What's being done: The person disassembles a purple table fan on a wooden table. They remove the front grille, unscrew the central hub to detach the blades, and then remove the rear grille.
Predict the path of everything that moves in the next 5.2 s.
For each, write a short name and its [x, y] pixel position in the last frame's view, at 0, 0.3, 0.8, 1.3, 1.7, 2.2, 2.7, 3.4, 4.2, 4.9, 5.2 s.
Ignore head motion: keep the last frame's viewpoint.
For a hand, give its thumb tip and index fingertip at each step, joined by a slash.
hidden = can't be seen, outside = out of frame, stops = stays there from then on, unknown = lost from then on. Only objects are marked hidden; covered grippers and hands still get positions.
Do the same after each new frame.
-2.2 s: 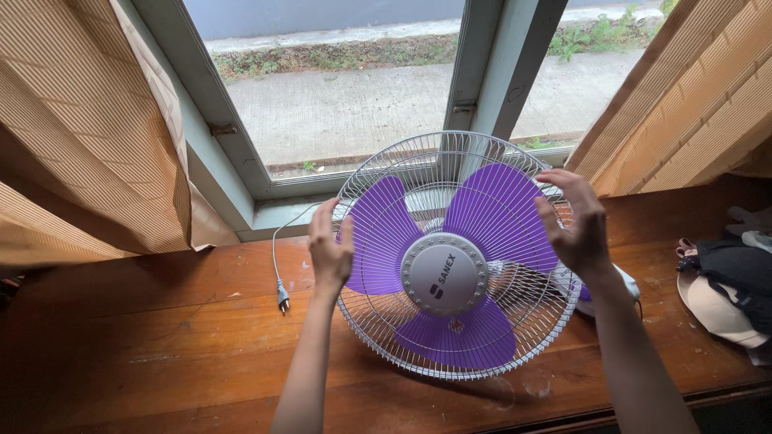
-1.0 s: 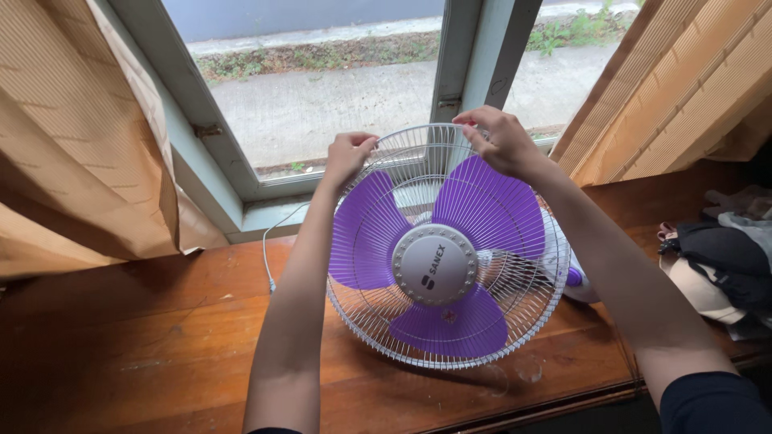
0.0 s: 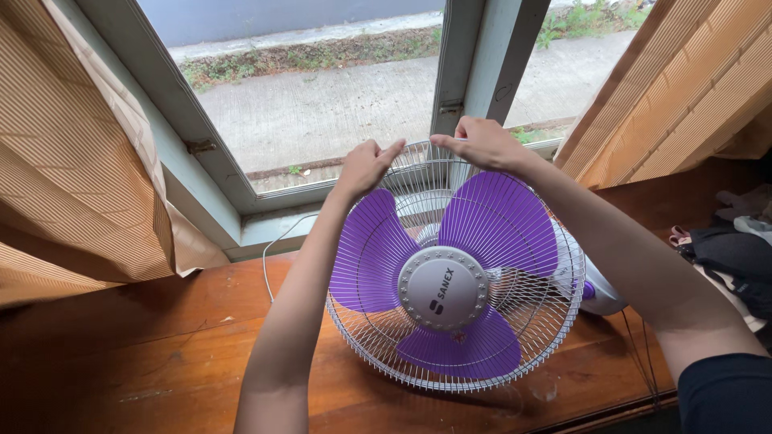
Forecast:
left hand: [399, 146]/[377, 165] [405, 144]/[378, 166] [404, 146]/[378, 167] [405, 155]/[383, 161] [409, 158]/[384, 160] [412, 158]/[384, 156] [428, 171]/[395, 147] [437, 179]/[404, 149] [541, 201]/[504, 156] [540, 205]/[515, 156] [544, 207]/[519, 162]
right hand: [438, 140]/[465, 148] [439, 138]/[466, 152] [441, 136]/[464, 146] [437, 145]/[464, 146] [436, 160]/[461, 142] [438, 162]/[468, 142] [430, 158]/[462, 150] [430, 159]/[462, 143] [559, 199]/[556, 208] [558, 203]/[565, 206] [569, 200]/[564, 204]

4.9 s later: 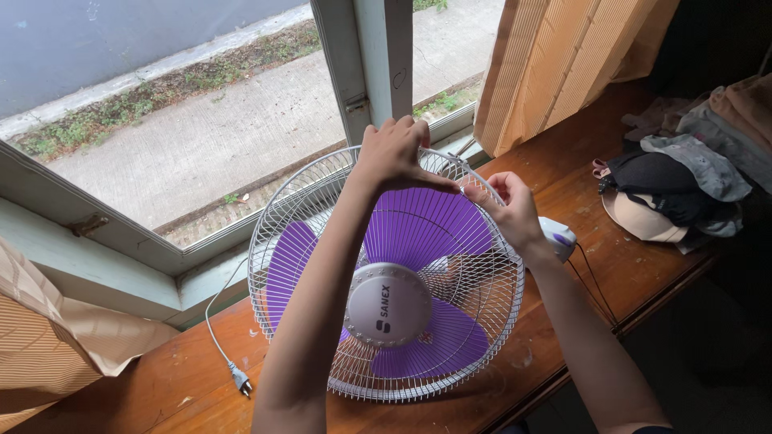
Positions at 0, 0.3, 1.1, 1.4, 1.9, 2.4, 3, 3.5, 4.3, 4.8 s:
white plastic rim ring: [386, 272] [384, 271] [384, 274] [383, 261] [382, 257] [381, 258] [373, 242] [376, 252] [388, 252] [397, 256]
left hand: [455, 197]/[420, 152] [459, 197]/[425, 157] [456, 163]/[422, 149] [496, 215]/[482, 169] [511, 262]/[511, 200] [526, 251]/[532, 210] [429, 395]/[425, 376] [436, 394]/[437, 379] [437, 395]/[430, 383] [439, 393]/[431, 384]
right hand: [471, 189]/[480, 187] [482, 182]/[480, 185] [516, 213]/[506, 223] [530, 224]/[516, 241] [517, 237]/[519, 242] [521, 245]/[520, 245] [489, 353]/[494, 329] [489, 359]/[496, 326] [495, 365]/[503, 343] [499, 363]/[507, 345]

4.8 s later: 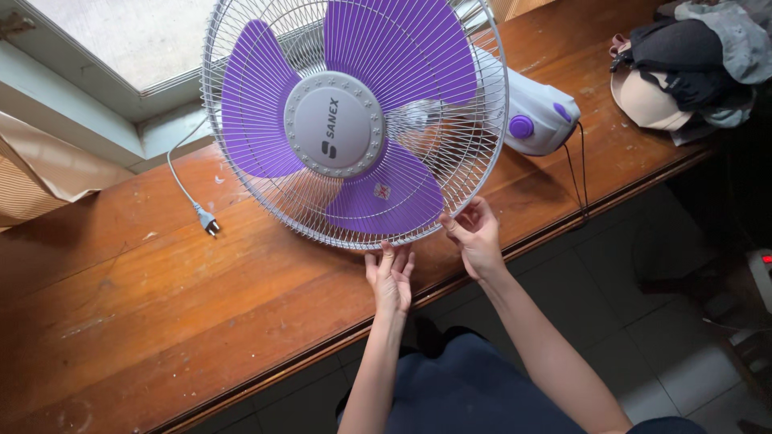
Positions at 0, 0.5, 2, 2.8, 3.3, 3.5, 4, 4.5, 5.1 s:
white plastic rim ring: [355, 99] [354, 102] [344, 91] [344, 92] [339, 92] [332, 90] [347, 117] [334, 118] [301, 170]
left hand: [384, 244]/[380, 241] [383, 242]/[382, 238] outside outside outside outside [284, 19]/outside [201, 39]/[203, 42] [145, 224]/[162, 233]
right hand: [444, 217]/[457, 203] [441, 216]/[454, 201] outside/[483, 35] outside/[484, 27] outside/[478, 7] outside/[462, 0] [417, 3]/outside outside outside

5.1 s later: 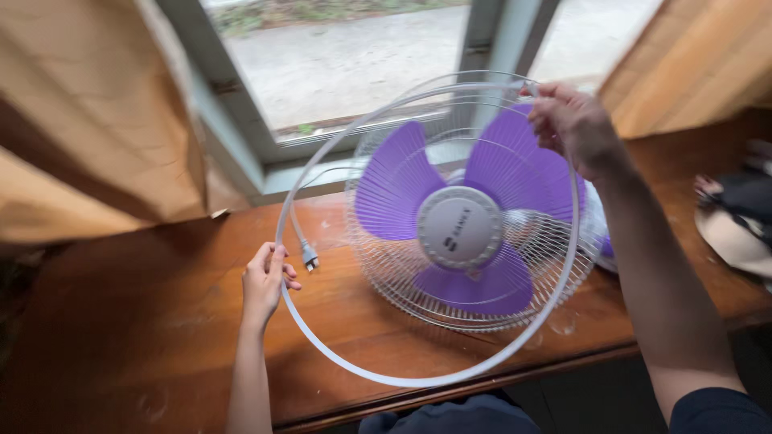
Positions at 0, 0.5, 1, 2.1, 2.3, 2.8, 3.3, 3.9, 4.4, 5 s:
white plastic rim ring: [427, 235] [295, 318] [268, 309] [253, 322] stops
front wire grille with logo disc: [458, 227] [458, 227] [458, 227] [458, 227] [458, 227] [456, 228] [458, 221] [460, 221] [447, 239] [395, 236]
left hand: [280, 248]/[287, 259] [151, 327]/[169, 331] [140, 319]/[148, 319] [281, 220]/[265, 217] [338, 213]/[319, 212] [360, 231]/[351, 233] [364, 214]/[354, 221] [346, 211]/[344, 220] [314, 217]/[322, 238] [248, 197]/[267, 194]
right hand: [539, 104]/[522, 99] [330, 189]/[329, 168] [315, 207]/[307, 198] [363, 192]/[365, 162] [461, 153]/[470, 120] [549, 195]/[595, 140] [555, 193]/[601, 144] [550, 193]/[578, 159] [558, 207]/[592, 169] [541, 206]/[555, 176]

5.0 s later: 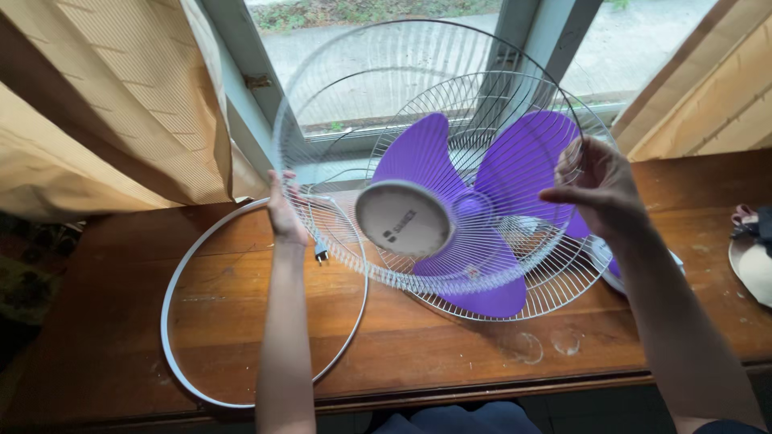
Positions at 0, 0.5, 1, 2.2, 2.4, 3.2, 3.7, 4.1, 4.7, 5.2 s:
front wire grille with logo disc: [404, 217] [303, 258] [254, 291] [246, 283] [248, 283] stops
purple three-blade propeller: [470, 207] [470, 207] [470, 207] [470, 207] [470, 207] [458, 193] [468, 193] stops
left hand: [272, 173]/[290, 172] [123, 211]/[202, 196] [83, 314]/[133, 268] [157, 352]/[124, 328] [154, 350]/[130, 334] [373, 239]/[361, 223] [399, 222]/[373, 201] [431, 238]/[415, 209] [462, 220]/[456, 190] [446, 210]/[432, 184]
right hand: [548, 196]/[566, 168] [439, 277]/[459, 258] [378, 292]/[374, 295] [339, 251]/[343, 254] [339, 248]/[342, 252] [473, 156]/[471, 121] [511, 281]/[524, 276] [505, 204]/[506, 188] [496, 202]/[498, 181] [497, 212]/[498, 187]

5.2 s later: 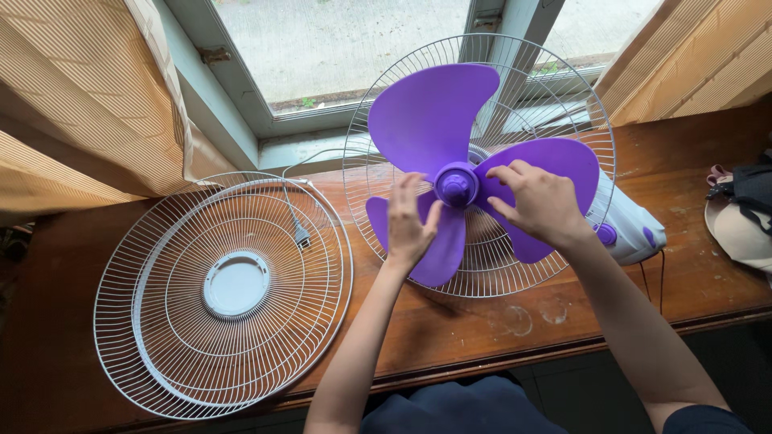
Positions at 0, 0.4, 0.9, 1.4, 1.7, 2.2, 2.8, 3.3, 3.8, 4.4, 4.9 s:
left hand: [435, 201]/[420, 174] [415, 195]/[408, 186] [424, 182]/[422, 207] [433, 171]/[427, 173] [405, 221]/[387, 216] [429, 219]/[426, 219] [422, 197]/[434, 217] [419, 194]/[432, 211] [420, 197]/[434, 206] [426, 203]/[441, 214] [426, 203]/[444, 214]
right hand: [490, 202]/[491, 175] [472, 210]/[478, 174] [483, 211]/[482, 178] [515, 195]/[518, 167] [508, 208]/[509, 200] [490, 232]/[495, 227] [453, 212]/[472, 185] [441, 202]/[460, 187] [432, 197]/[470, 192] [431, 197]/[469, 195] [435, 195]/[468, 199]

